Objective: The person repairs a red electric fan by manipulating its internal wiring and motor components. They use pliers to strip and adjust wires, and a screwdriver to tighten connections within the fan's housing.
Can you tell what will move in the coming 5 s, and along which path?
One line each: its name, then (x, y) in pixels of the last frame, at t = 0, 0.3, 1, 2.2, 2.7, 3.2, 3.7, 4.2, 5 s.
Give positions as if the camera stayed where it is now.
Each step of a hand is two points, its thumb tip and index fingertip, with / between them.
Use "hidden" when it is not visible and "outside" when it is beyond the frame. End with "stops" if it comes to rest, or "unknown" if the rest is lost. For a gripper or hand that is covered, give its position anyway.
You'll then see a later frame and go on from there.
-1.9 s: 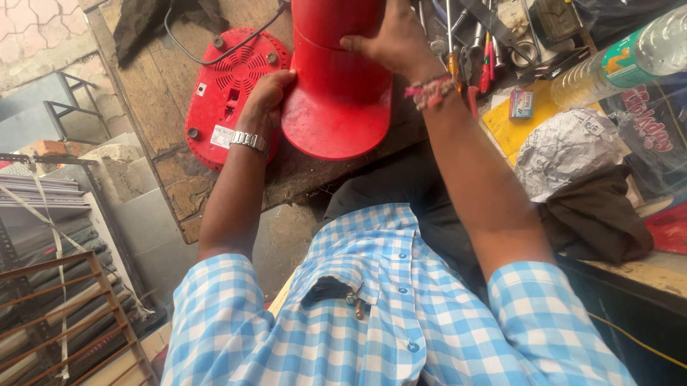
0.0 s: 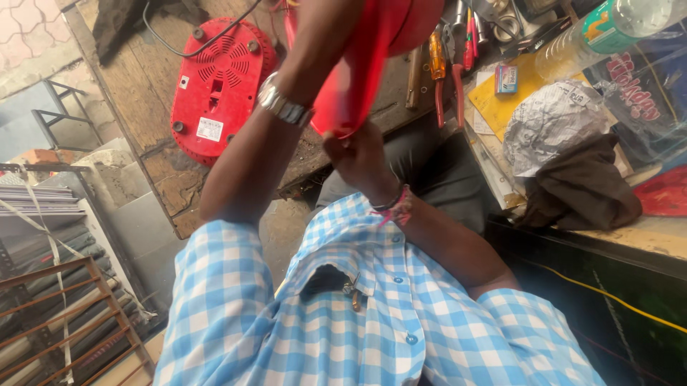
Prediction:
red plastic housing with motor: (363, 48) (399, 58) (408, 58) (405, 41) (405, 41) (405, 41) (407, 36) (365, 79) (352, 83)
right hand: (327, 133)/(331, 123) (387, 125)/(395, 82) (429, 148)/(412, 114) (396, 177)/(390, 164) (396, 177)/(391, 164) (399, 173)/(393, 161) (481, 88)/(483, 51) (404, 172)/(396, 158) (369, 200)/(356, 191)

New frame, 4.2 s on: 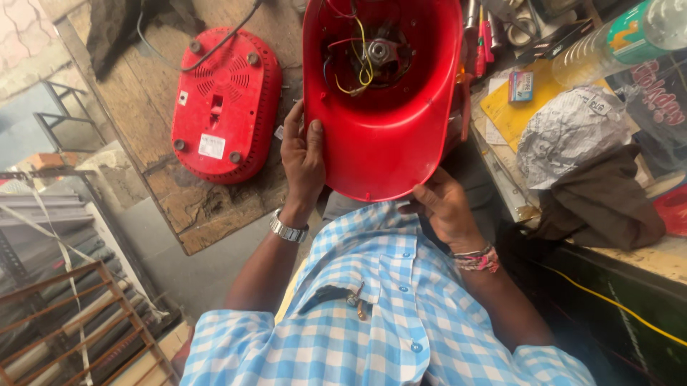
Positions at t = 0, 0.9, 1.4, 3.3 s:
red plastic housing with motor: (381, 91) (368, 95) (351, 92) (342, 103)
red vented base cover: (224, 105) (224, 105) (210, 106) (212, 101)
left hand: (317, 120)/(307, 95) (294, 80)/(295, 60) (239, 50)/(238, 53) (265, 124)/(234, 100)
right hand: (417, 182)/(408, 167) (382, 210)/(369, 201) (382, 216)/(376, 206) (320, 35)/(311, 24)

